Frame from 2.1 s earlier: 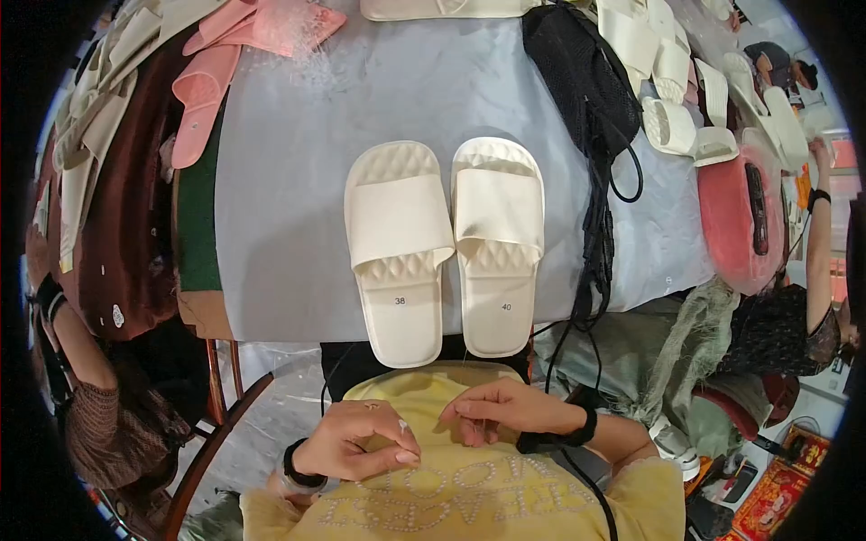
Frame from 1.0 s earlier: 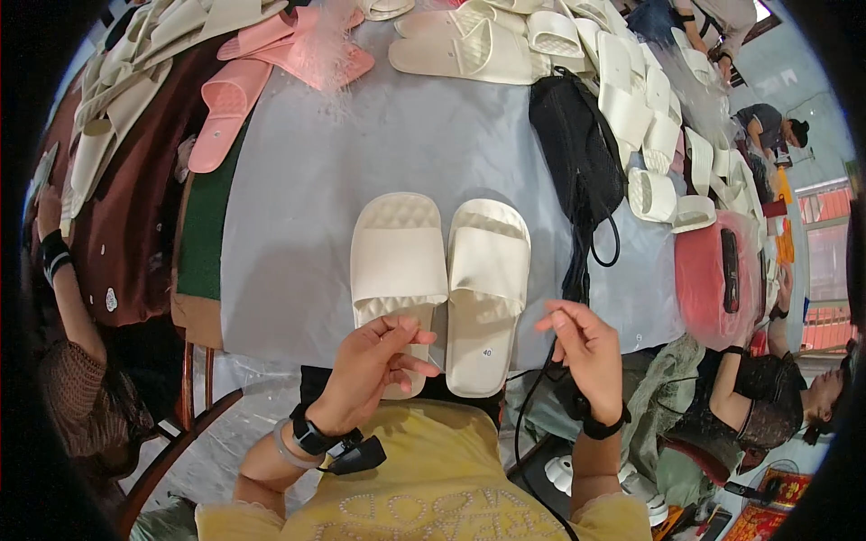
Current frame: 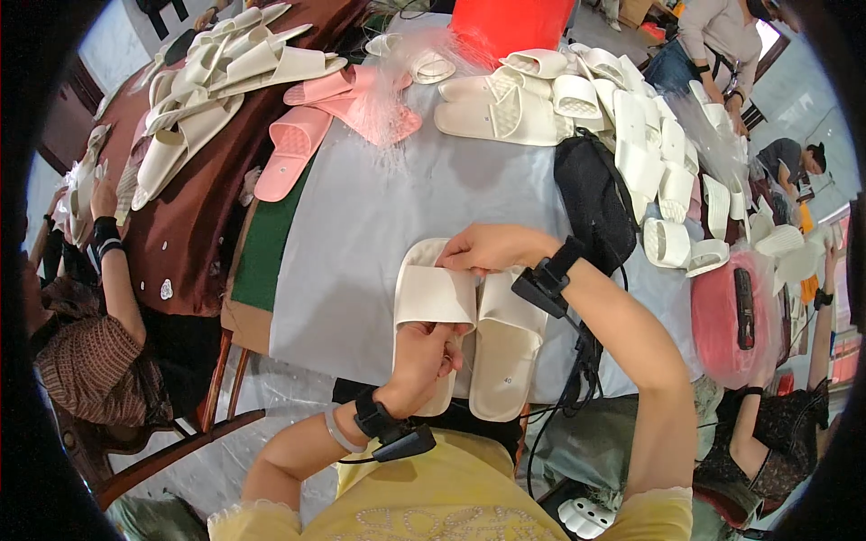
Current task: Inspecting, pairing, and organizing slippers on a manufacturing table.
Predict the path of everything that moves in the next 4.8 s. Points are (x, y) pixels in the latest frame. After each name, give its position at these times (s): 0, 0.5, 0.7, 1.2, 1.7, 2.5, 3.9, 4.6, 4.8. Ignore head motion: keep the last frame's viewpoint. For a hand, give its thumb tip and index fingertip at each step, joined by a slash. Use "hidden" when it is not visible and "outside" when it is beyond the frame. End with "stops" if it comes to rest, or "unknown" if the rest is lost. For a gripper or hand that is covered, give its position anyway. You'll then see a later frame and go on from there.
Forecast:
white slipper, size 38: (433, 314) (433, 314) (433, 314) (433, 314) (433, 314) (434, 342) (438, 338) stops
white slipper, size 40: (509, 331) (509, 331) (509, 331) (509, 331) (509, 331) (500, 356) (495, 353) (498, 343) (498, 342)
thin clear plastic tie: hidden hidden (482, 237) (511, 268) (500, 263) (481, 254) stops
left hand: (451, 321)/(460, 325) (444, 327)/(444, 301) (473, 243)/(476, 230) (472, 247)/(474, 248) (475, 249)/(478, 248) (465, 249)/(467, 245) (455, 242)/(464, 242) (464, 247)/(469, 247) (467, 254)/(468, 251)
right hand: (448, 265)/(448, 270) (480, 237)/(481, 231) (491, 240)/(491, 233) (546, 278)/(551, 280) (564, 241)/(558, 237) (490, 266)/(491, 259) (482, 264)/(477, 259) stops

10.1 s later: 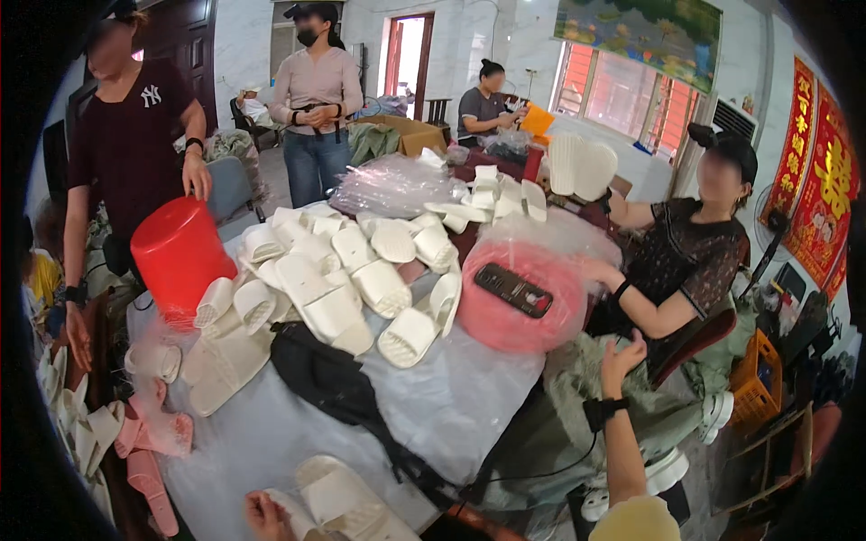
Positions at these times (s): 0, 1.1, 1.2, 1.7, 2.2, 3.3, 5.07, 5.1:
white slipper, size 38: (291, 521) (291, 521) (291, 521) (291, 521) (291, 521) (291, 521) (297, 540) (300, 540)
right hand: (616, 340)/(638, 328) (627, 331)/(648, 319) (618, 334)/(640, 318) (617, 324)/(639, 309) (618, 321)/(640, 310) (526, 351)/(524, 343) (279, 481)/(278, 475) (278, 480)/(279, 474)

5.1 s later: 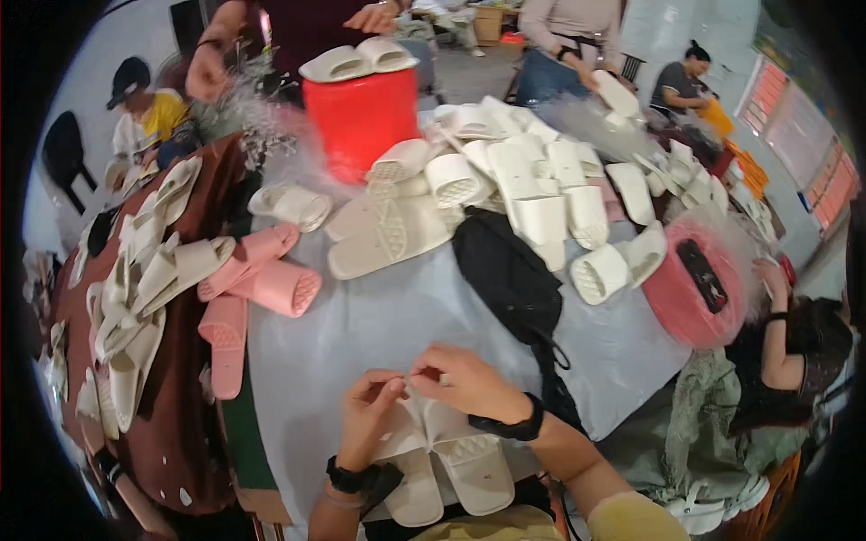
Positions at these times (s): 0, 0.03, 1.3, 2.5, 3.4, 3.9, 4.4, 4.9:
white slipper, size 38: (403, 453) (407, 454) (406, 440) (405, 445) (411, 455) (386, 443) (383, 451) (574, 126)
white slipper, size 40: (467, 446) (469, 448) (472, 453) (471, 452) (471, 451) (461, 441) (464, 452) (592, 214)
left hand: (399, 383)/(401, 383) (397, 383)/(400, 383) (381, 376)/(389, 388) (386, 378)/(388, 384) (402, 383)/(401, 386) (344, 368)/(344, 360) (354, 377)/(356, 374) (336, 367)/(340, 368)
right hand: (421, 381)/(422, 373) (421, 380)/(422, 373) (408, 379)/(413, 373) (410, 379)/(413, 374) (420, 383)/(418, 375) (428, 386)/(429, 382) (416, 443)/(407, 408) (677, 197)/(687, 185)

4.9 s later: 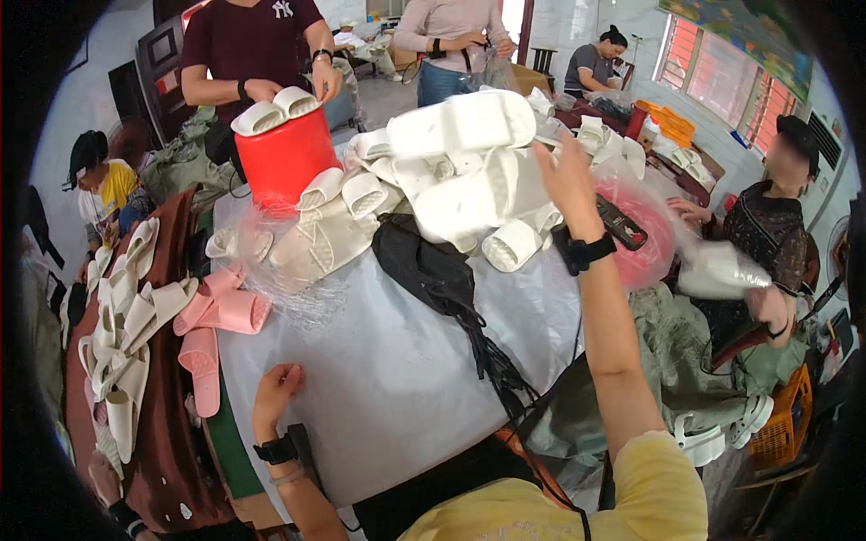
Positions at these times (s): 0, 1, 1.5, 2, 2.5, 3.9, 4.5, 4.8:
white slipper, size 38: (460, 124) (519, 155) stops
white slipper, size 40: (480, 192) (520, 169) stops
pink slipper: (200, 368) (200, 368) (200, 341) (205, 356) (205, 356) (205, 356) (267, 387) (258, 381)
pink slipper: (233, 311) (233, 311) (226, 314) (228, 326) hidden (273, 347) (311, 363) (334, 372)
left hand: (295, 369)/(300, 372) (257, 329)/(217, 309) (235, 325)/(193, 291) (304, 309)/(282, 279) (297, 293)/(274, 268) (278, 355)/(264, 332) (339, 406)/(319, 395) (350, 416)/(334, 410)
right hand: (533, 151)/(543, 139) (350, 333)/(361, 293) (351, 334)/(362, 296) (343, 340)/(351, 305) (341, 329)/(355, 297) (331, 352)/(326, 347) (320, 378)/(315, 367) (327, 440)/(314, 430)

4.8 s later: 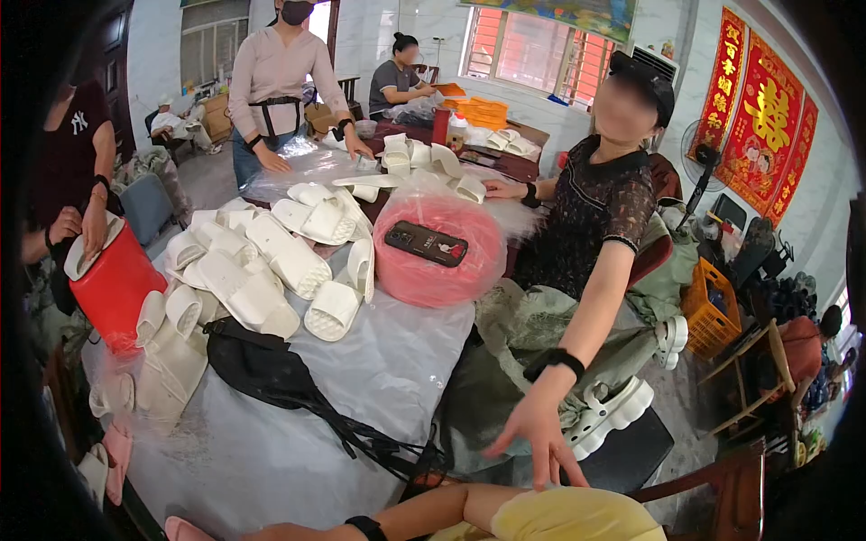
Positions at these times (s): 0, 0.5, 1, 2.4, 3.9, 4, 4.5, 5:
pink slipper: (187, 532) (234, 524) outside outside stops
pink slipper: (235, 500) (274, 502) (306, 530) (295, 504) (306, 499) stops
thin clear plastic tie: hidden hidden hidden (136, 456) outside outside outside outside
left hand: (274, 533)/(258, 532) outside outside (147, 461)/(138, 452) outside outside outside outside
right hand: outside outside/(248, 526) (307, 512)/(274, 498) (312, 510)/(289, 488) (310, 489)/(309, 504) (313, 495)/(307, 502) (354, 507)/(334, 479) (360, 499)/(341, 484)

